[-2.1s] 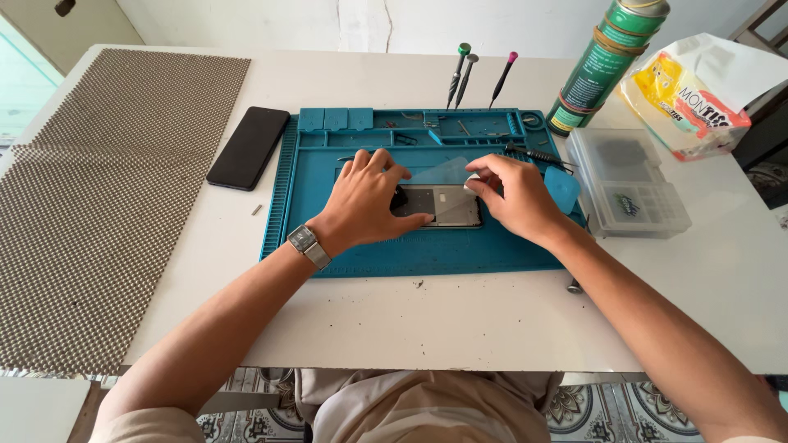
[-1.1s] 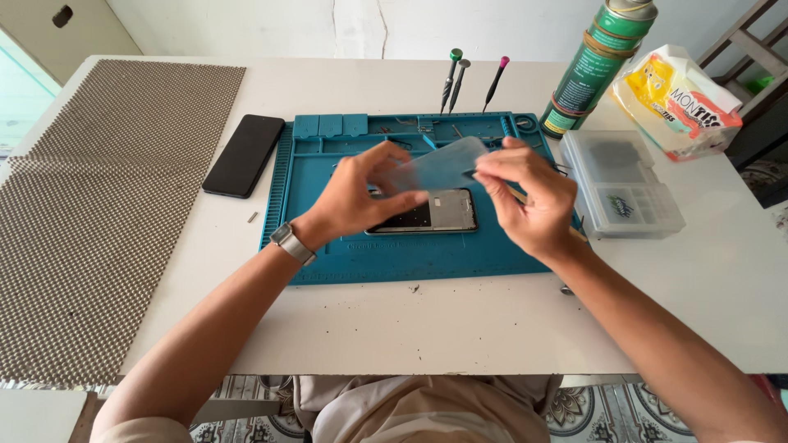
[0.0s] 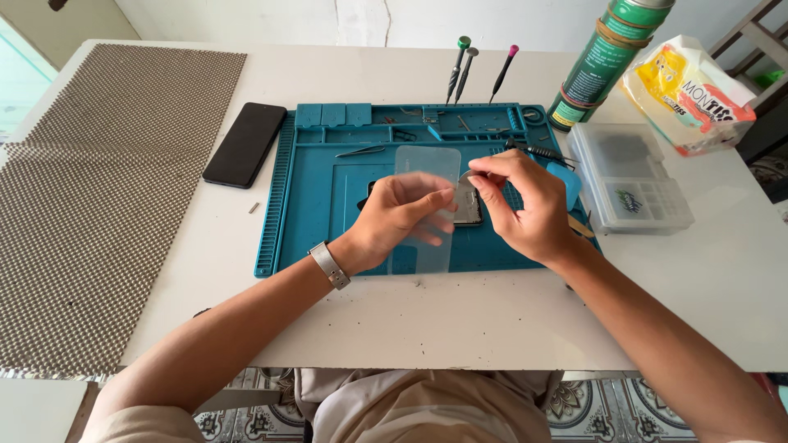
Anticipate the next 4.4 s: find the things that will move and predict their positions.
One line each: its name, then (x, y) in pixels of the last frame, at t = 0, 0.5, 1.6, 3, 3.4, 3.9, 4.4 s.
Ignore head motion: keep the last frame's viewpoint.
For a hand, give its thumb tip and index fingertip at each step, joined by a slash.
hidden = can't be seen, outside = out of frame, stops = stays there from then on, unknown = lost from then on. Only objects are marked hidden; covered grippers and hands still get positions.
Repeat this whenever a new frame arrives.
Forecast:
translucent phone back cover: (424, 210) (419, 205) (394, 178) (414, 207) stops
small metal pry pick: (469, 176) (483, 168) hidden (441, 201) (443, 207) (443, 204) (446, 223)
left hand: (445, 195)/(453, 194) (438, 191)/(449, 186) (415, 199)/(414, 189) (419, 250)/(416, 226) stops
right hand: (474, 176)/(478, 163) (488, 163)/(494, 157) (461, 210)/(439, 204) (439, 203)/(442, 196) (441, 212)/(442, 206) (439, 202)/(442, 195) (447, 227)/(445, 217)

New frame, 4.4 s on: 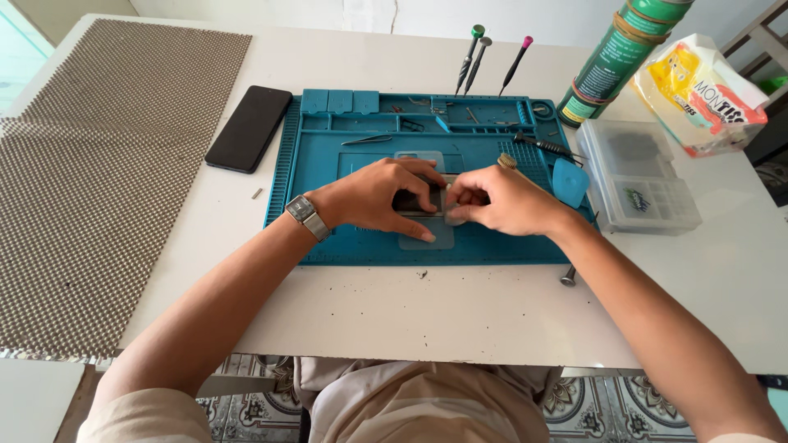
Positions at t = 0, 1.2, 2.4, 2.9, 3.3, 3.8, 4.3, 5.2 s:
translucent phone back cover: (424, 199) (440, 155) (434, 182) (434, 185) (436, 185) (435, 184) (436, 183) (426, 173)
small metal pry pick: (453, 215) (464, 180) (461, 174) (457, 181) (453, 184) (453, 183) (483, 160) hidden
left hand: (422, 243)/(421, 218) (444, 171)/(447, 127) (443, 182)/(458, 167) (444, 184)/(458, 171) (447, 186)/(461, 175) (444, 184)/(460, 173) (445, 185)/(446, 162) (433, 168)/(433, 149)
right hand: (454, 220)/(452, 209) (470, 176)/(471, 169) (465, 177)/(472, 171) (468, 184)/(469, 177) (468, 188)/(466, 181) (471, 188)/(466, 180) (484, 157)/(494, 153) (490, 203)/(460, 188)

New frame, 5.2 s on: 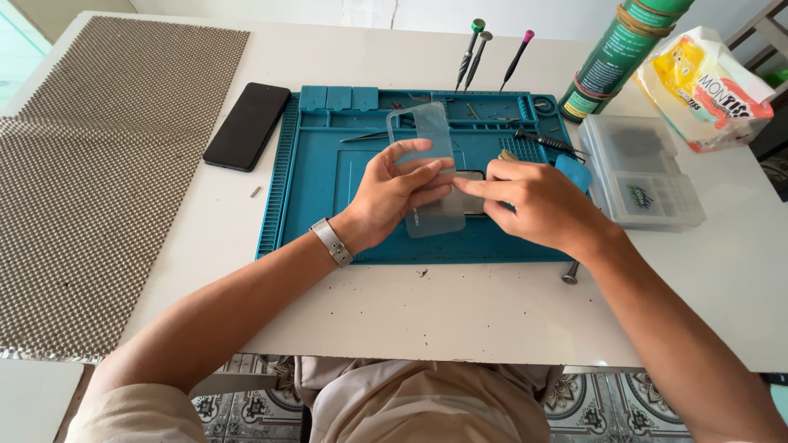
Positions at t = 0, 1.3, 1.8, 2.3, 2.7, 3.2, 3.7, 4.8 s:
translucent phone back cover: (426, 170) (438, 164) (439, 165) (437, 165) (438, 163) (429, 148) (441, 180) (371, 231)
small metal pry pick: hidden (468, 175) (466, 178) (474, 170) (480, 163) (489, 153) (476, 162) (437, 210)
left hand: (433, 165)/(432, 146) (447, 194)/(448, 157) (448, 194)/(450, 159) (449, 193)/(449, 158) (451, 190)/(449, 157) (436, 162)/(440, 136) (450, 190)/(455, 139) (410, 228)/(424, 219)
right hand: (490, 200)/(459, 186) (469, 174)/(476, 170) (469, 176)/(478, 173) (474, 161)/(481, 159) (469, 174)/(477, 171) (493, 150)/(499, 138) (481, 172)/(488, 167) (439, 212)/(439, 207)

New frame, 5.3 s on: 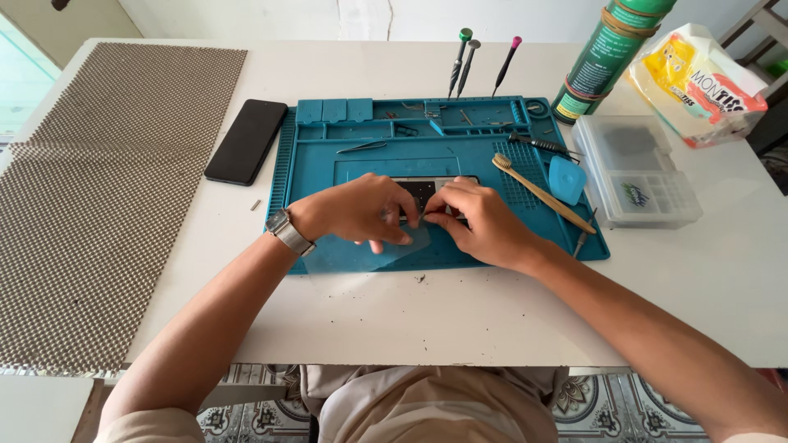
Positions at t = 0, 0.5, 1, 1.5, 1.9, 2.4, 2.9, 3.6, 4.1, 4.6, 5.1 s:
small metal pry pick: (426, 218) (431, 227) (428, 224) (430, 228) (431, 232) (429, 229) (428, 227) (422, 238) (412, 232) (415, 233) (419, 231)
right hand: (430, 222)/(433, 216) (434, 226)/(433, 222) (429, 223)/(433, 218) (430, 223)/(435, 219) (430, 229)/(433, 224) (430, 225)/(433, 219) (429, 225)/(434, 218) (422, 235)/(423, 230) (416, 236)/(420, 231) (415, 236)/(417, 230) (425, 232)/(428, 228)

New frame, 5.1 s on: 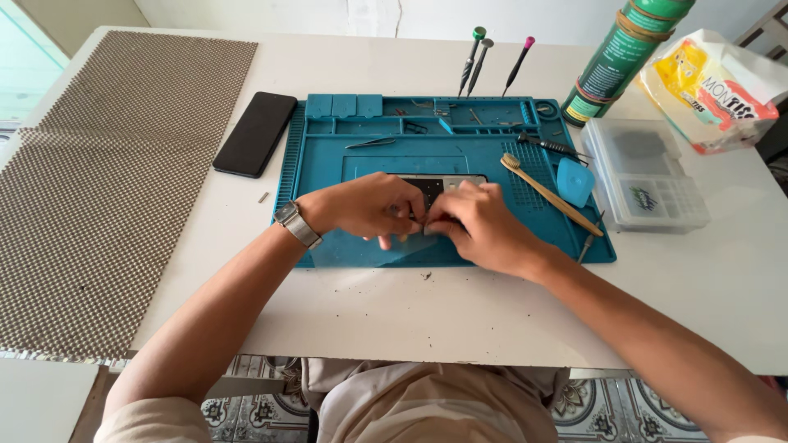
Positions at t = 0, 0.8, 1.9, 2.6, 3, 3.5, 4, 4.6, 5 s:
translucent phone back cover: (372, 236) (371, 236) (424, 213) (430, 166) (446, 162) (468, 165) (453, 167) (452, 168) (451, 174)
small metal pry pick: (427, 229) (432, 220) (449, 186) (470, 169) (497, 148) (515, 131) (498, 145) (477, 163) (463, 176)
left hand: (415, 228)/(411, 228) (416, 230)/(412, 230) (426, 182)/(407, 176) (409, 133)/(376, 147) (414, 142)/(410, 124) (429, 161)/(420, 118) (436, 172)/(443, 154) (435, 165)/(449, 155) (437, 170)/(450, 160)
right hand: (433, 230)/(436, 226) (441, 221)/(442, 219) (457, 183)/(456, 183) (477, 162)/(476, 165) (503, 141)/(504, 145) (525, 127)/(526, 131) (525, 140)/(504, 143) (467, 182)/(474, 180) (471, 174)/(477, 171)

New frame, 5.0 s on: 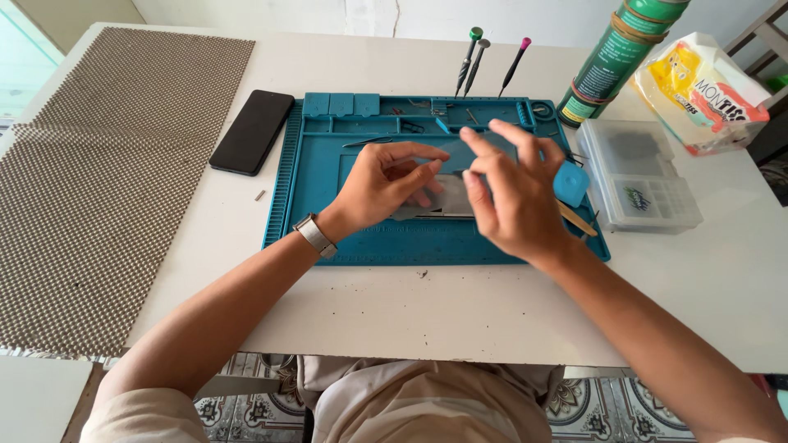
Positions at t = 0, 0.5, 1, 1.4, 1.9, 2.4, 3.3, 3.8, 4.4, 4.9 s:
translucent phone back cover: (448, 174) (444, 157) (435, 187) (431, 187) (430, 189) (425, 187) stops
small metal pry pick: (461, 176) (466, 174) (471, 174) (460, 176) (457, 183) (452, 183) (448, 194) stops
left hand: (435, 170)/(447, 160) (417, 142)/(426, 126) (434, 176)/(431, 163) (442, 181)/(452, 165) (441, 181)/(449, 169) (439, 179)/(446, 171) stops
right hand: (468, 174)/(474, 171) (472, 172)/(476, 174) (472, 179)/(474, 179) (463, 183)/(468, 178) (463, 191)/(468, 185) (457, 188)/(463, 182) (455, 195)/(455, 188) (451, 201)/(454, 198) (450, 205)/(451, 197) (455, 202)/(459, 196)

